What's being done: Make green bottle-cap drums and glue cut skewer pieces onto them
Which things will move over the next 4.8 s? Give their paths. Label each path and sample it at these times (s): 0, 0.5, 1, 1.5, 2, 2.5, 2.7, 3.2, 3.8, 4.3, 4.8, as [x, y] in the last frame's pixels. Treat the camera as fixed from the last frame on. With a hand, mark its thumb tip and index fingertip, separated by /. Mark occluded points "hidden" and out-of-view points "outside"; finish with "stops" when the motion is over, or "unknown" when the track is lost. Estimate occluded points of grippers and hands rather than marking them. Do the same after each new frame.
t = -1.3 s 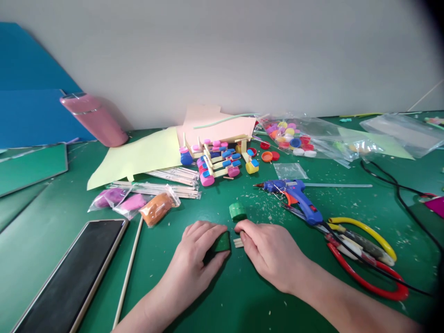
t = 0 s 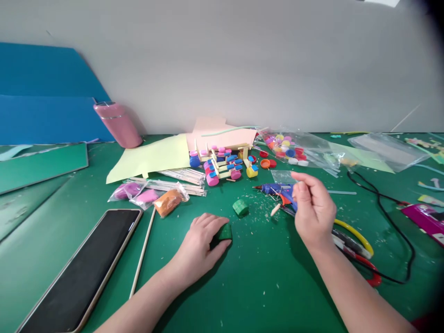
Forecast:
blue hot glue gun: [283, 192] [283, 192] [283, 192] [287, 194] [287, 194] [304, 181] [293, 184] [278, 199] [272, 216] stops
green bottle-cap drum: [223, 233] [225, 234] [225, 234] [225, 234] [225, 234] [225, 231] [225, 229] [223, 225] [225, 221] stops
short cut skewer pieces: [276, 210] [243, 243] stops
left hand: [227, 238]/[231, 224] [237, 242]/[233, 217] [236, 229]/[240, 230] [242, 242]/[252, 240] [226, 240]/[236, 220] [229, 234]/[231, 222] [228, 233]/[229, 222] [225, 233]/[228, 219] stops
right hand: [298, 186]/[289, 177] [261, 195]/[250, 191] [234, 202]/[221, 197] [296, 193]/[297, 184] [293, 205]/[292, 201] [306, 199]/[305, 204] [300, 199]/[298, 203] [286, 215]/[279, 210] [281, 230]/[269, 212] [281, 231]/[269, 215] [278, 232]/[270, 225]

